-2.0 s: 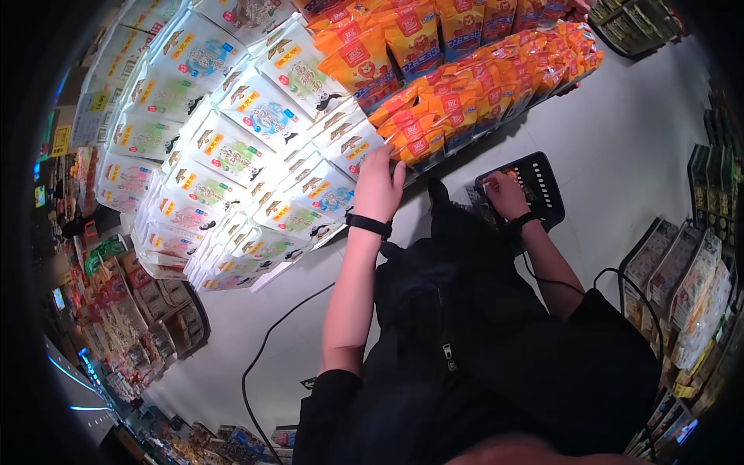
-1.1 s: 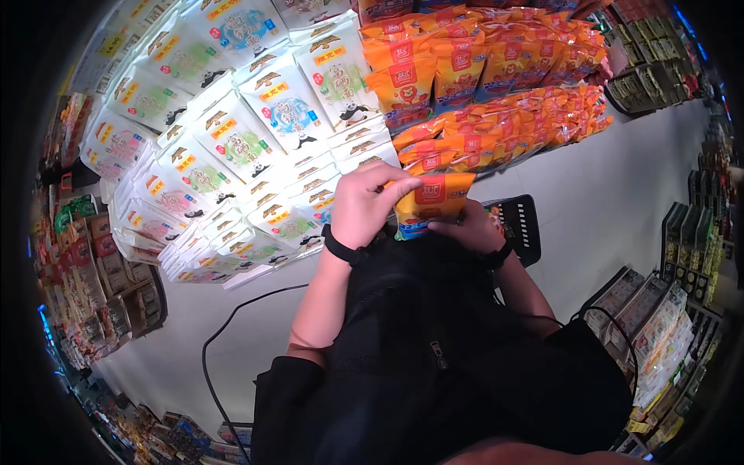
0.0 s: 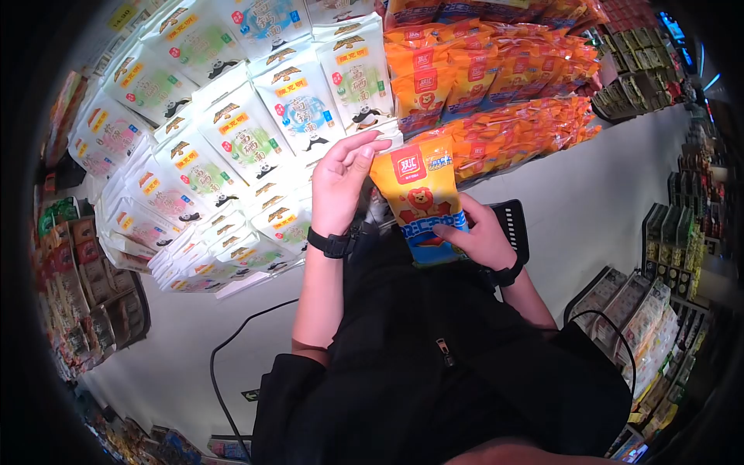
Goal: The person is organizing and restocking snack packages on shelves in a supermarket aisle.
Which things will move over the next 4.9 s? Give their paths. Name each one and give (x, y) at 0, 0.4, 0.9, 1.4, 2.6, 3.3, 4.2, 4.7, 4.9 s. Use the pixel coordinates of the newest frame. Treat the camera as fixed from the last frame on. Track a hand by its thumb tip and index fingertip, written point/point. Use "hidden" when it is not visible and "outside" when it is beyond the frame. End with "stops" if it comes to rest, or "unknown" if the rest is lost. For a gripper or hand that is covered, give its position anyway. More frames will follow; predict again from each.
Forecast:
orange lion sausage bag: (422, 200) (415, 215) (423, 215) (445, 179) stops
orange lion sausage bag: (421, 99) (421, 99) (421, 99) (421, 99) (426, 93) (510, 134) (466, 140) (451, 99) (427, 98)
left hand: (371, 146)/(378, 135) (413, 180)/(426, 176) (410, 173)/(416, 166) (430, 172)/(431, 160) (414, 79)/(402, 76) (530, 117)/(534, 112) (443, 122)/(441, 121) (435, 88)/(431, 86) (402, 82)/(404, 86)
right hand: (437, 228)/(437, 205) (431, 238)/(442, 213) (443, 239)/(450, 212) (453, 195)/(456, 176) (473, 185)/(475, 185) (491, 158)/(481, 121) (485, 169)/(474, 139) (453, 117)/(450, 91) (437, 116)/(446, 92)

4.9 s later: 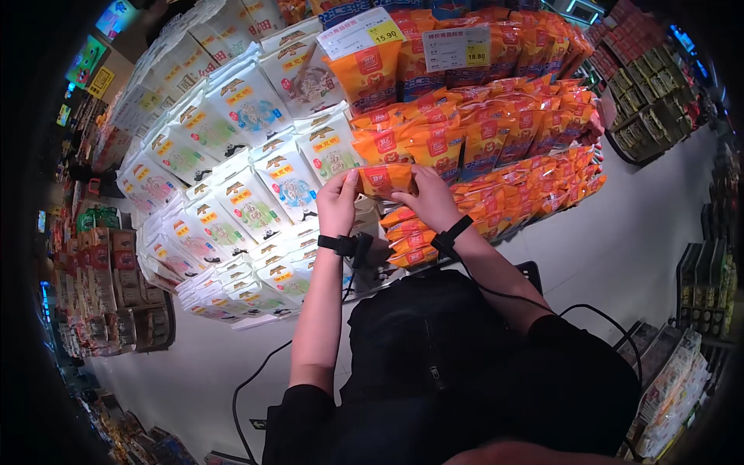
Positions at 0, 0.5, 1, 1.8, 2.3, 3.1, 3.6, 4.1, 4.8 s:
orange lion sausage bag: (438, 151) (438, 151) (433, 159) (451, 203) (424, 223) (428, 220) (402, 218) (397, 224) (407, 238)
left hand: (353, 170)/(362, 171) (363, 174)/(366, 175) (350, 175)/(338, 157) (443, 234)/(424, 181) (430, 231)/(430, 220) (370, 370)/(369, 372) (381, 367)/(381, 369) (344, 239)/(349, 227) (373, 201)/(386, 205)
right hand: (397, 195)/(406, 171) (408, 187)/(417, 169) (435, 149)/(435, 137) (491, 181)/(489, 177) (464, 251)/(457, 230) (450, 241)/(450, 226) (424, 239)/(425, 223) (420, 249)/(421, 226) (423, 264)/(426, 230)

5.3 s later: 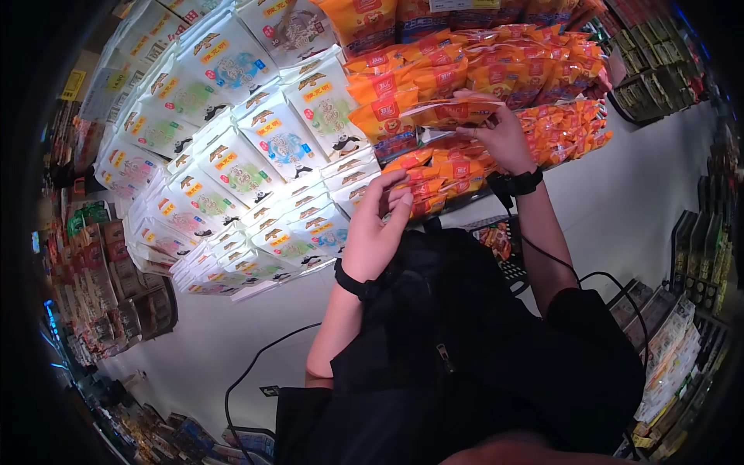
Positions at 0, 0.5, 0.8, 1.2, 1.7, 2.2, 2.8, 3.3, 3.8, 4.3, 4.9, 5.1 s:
orange lion sausage bag: (446, 81) (446, 81) (446, 81) (446, 81) (490, 94) (510, 78) (422, 200) (416, 228) (434, 226) (537, 188) (497, 91) (487, 97)
left hand: (408, 199)/(403, 174) (411, 213)/(414, 199) (426, 210)/(428, 199) (455, 209)/(456, 198) (473, 207)/(470, 195) (446, 208)/(446, 196) (405, 173)/(420, 169) (391, 174)/(409, 182) (439, 195)/(429, 187) (541, 175)/(534, 170) (472, 210)/(474, 200) (454, 220)/(456, 210)
right hand: (460, 125)/(462, 95) (457, 117)/(463, 103) (492, 102)/(502, 100) (488, 110)/(514, 92) (487, 110)/(509, 91) (511, 97)/(532, 86) (435, 216)/(437, 194) (421, 243)/(435, 218) (430, 251)/(449, 216) (526, 210)/(530, 176) (504, 101)/(506, 76) (491, 101)/(493, 80)

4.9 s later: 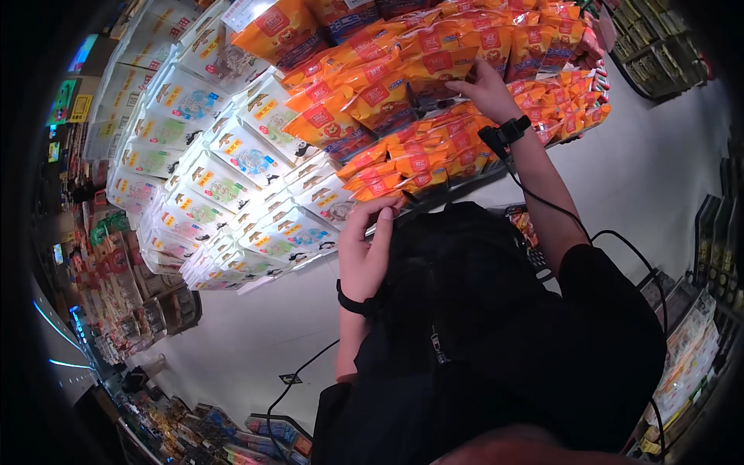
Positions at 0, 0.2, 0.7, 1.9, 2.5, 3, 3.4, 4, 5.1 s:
orange lion sausage bag: (491, 49) (491, 49) (491, 49) (506, 62) (547, 149) (503, 164) (543, 124) (479, 69) (483, 57)
left hand: (388, 212)/(393, 201) (374, 223)/(378, 213) (386, 218)/(390, 209) (460, 192)/(459, 179) (543, 183)/(524, 160) (517, 175)/(505, 168) (506, 199)/(484, 154) (418, 244)/(420, 227) (406, 209)/(411, 196)
right hand: (449, 83)/(451, 55) (439, 86)/(442, 63) (452, 68)/(470, 77) (519, 39)/(523, 34) (584, 121)/(591, 111) (527, 197)/(519, 170) (538, 149)/(541, 119) (491, 79)/(487, 57) (521, 64)/(544, 50)

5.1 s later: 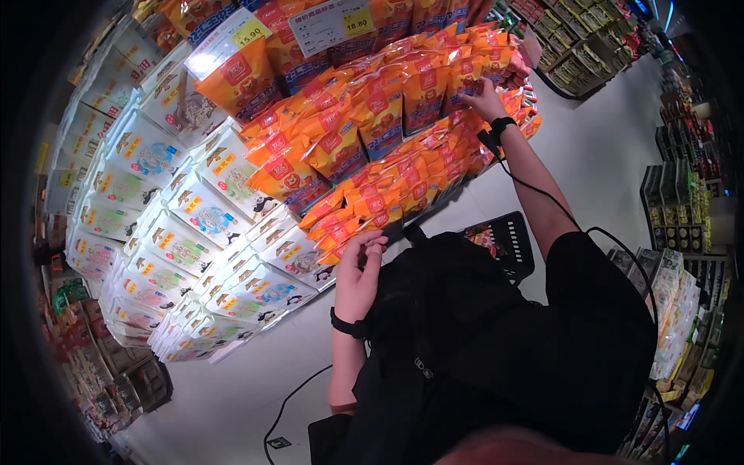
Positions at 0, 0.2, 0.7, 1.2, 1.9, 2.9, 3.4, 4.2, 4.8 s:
orange lion sausage bag: (464, 86) (466, 80) (486, 73) (508, 121) (461, 194) (490, 163) (496, 97) (458, 83) (459, 87)
left hand: (378, 247)/(379, 234) (410, 225)/(411, 213) (484, 242)/(482, 225) (484, 184)/(464, 149) (416, 151)/(421, 148) (474, 139)/(469, 141) (467, 147)/(455, 120) (427, 259)/(425, 256) (397, 312)/(395, 307)
right hand: (457, 96)/(477, 79) (456, 97)/(466, 78) (487, 85)/(493, 68) (506, 143)/(504, 124) (463, 220)/(451, 199) (488, 197)/(484, 171) (497, 115)/(494, 96) (461, 92)/(467, 81) (504, 203)/(505, 195)

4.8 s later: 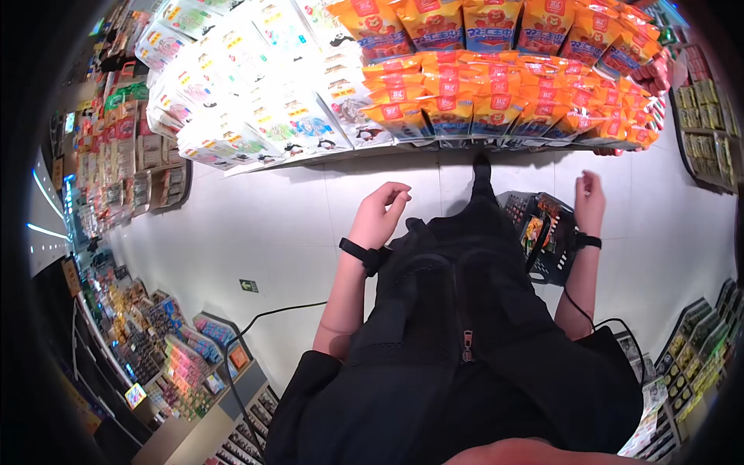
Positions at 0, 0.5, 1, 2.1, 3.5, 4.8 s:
orange lion sausage bag: (401, 120) (401, 120) (401, 120) (397, 112) (356, 115) (349, 138)
black shopping basket: (541, 237) (533, 231) (502, 225) (486, 206) stops
left hand: (404, 195)/(407, 191) (328, 258)/(335, 252) (307, 273)/(314, 267) (342, 149)/(350, 144) (341, 121)/(348, 109) (285, 101)/(294, 84)
right hand: (579, 178)/(584, 173) (527, 253)/(538, 251) (489, 251)/(499, 250) (394, 112)/(390, 100) (361, 129)/(366, 125) (361, 159)/(363, 142)

